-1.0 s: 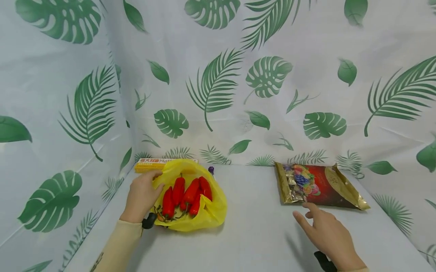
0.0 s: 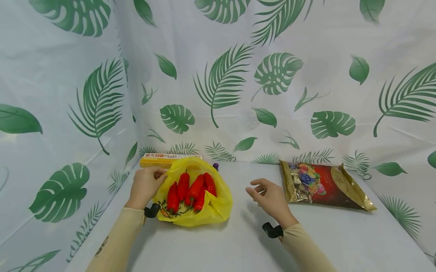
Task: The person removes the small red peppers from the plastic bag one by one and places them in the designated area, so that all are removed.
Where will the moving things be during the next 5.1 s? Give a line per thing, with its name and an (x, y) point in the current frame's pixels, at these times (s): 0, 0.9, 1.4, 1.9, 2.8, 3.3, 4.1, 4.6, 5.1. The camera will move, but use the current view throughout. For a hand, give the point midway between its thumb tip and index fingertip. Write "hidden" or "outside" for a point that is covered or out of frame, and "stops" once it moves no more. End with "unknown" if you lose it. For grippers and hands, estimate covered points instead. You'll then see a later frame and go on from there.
long-stemmed red pepper: (210, 184) (210, 184) (200, 178) (197, 179) (198, 179) (199, 179) (226, 182) (250, 189) (273, 206)
right hand: (255, 186) (208, 179) (204, 183) (203, 184) (201, 189) (206, 185) (230, 181) (254, 188) (277, 206)

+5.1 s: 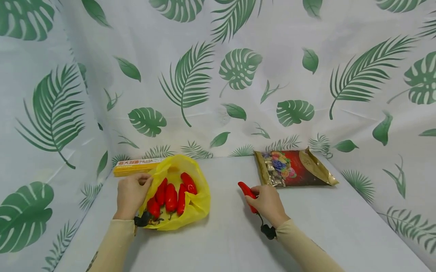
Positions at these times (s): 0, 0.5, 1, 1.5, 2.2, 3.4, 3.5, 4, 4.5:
long-stemmed red pepper: (249, 195) (267, 205) (285, 205) (283, 207) (282, 209) stops
right hand: (254, 194) (274, 205) (291, 207) (289, 209) (281, 197) (191, 180) (191, 180) (193, 182) (193, 184)

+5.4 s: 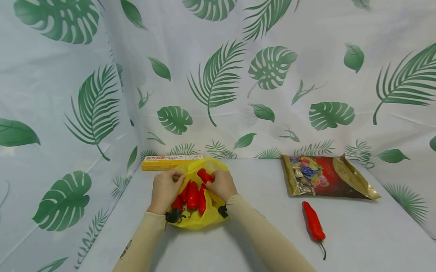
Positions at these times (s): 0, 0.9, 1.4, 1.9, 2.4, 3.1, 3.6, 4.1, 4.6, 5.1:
stemless blunt red pepper: (206, 176) (213, 169) (232, 173) (257, 188) (278, 204) (294, 212) (295, 211) (295, 212) (294, 211) (295, 215)
right hand: (215, 183) (222, 172) (241, 176) (266, 192) (287, 210) (302, 219) (303, 221) (303, 218) (298, 207) (271, 196)

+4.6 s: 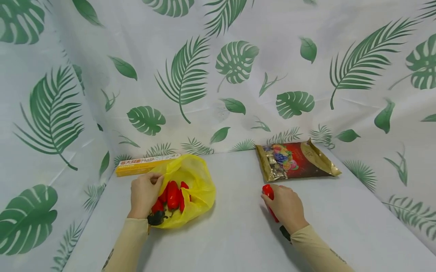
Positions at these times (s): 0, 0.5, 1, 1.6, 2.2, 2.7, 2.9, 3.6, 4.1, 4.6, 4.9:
short-stemmed red pepper: (183, 196) (183, 196) (183, 196) (183, 196) (183, 195) (182, 194) (182, 193) (183, 180) (189, 171) (203, 162) (213, 159)
right hand: (272, 192) (246, 185) (210, 181) (198, 183) (189, 193) (189, 192) (190, 192) (190, 176) (197, 161) (212, 152) (223, 149)

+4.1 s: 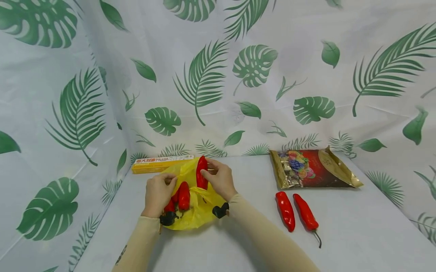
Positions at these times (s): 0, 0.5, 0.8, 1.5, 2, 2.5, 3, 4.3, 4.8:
short-stemmed red pepper: (202, 173) (216, 165) (226, 162) (235, 161) (244, 176) (255, 195) (267, 207) (276, 210) (276, 211)
right hand: (210, 164) (226, 155) (237, 152) (249, 154) (252, 165) (261, 185) (271, 200) (281, 205) (282, 192)

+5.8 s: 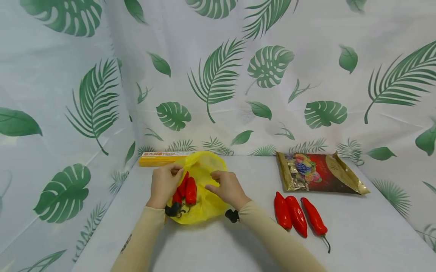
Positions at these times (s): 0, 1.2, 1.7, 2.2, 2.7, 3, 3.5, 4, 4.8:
pointed red pepper: (191, 191) (189, 188) (189, 188) (195, 187) (197, 186) (200, 185) (204, 175) (207, 167) (204, 163)
right hand: (215, 181) (193, 193) (196, 193) (200, 188) (203, 184) (205, 182) (211, 172) (214, 164) (212, 161)

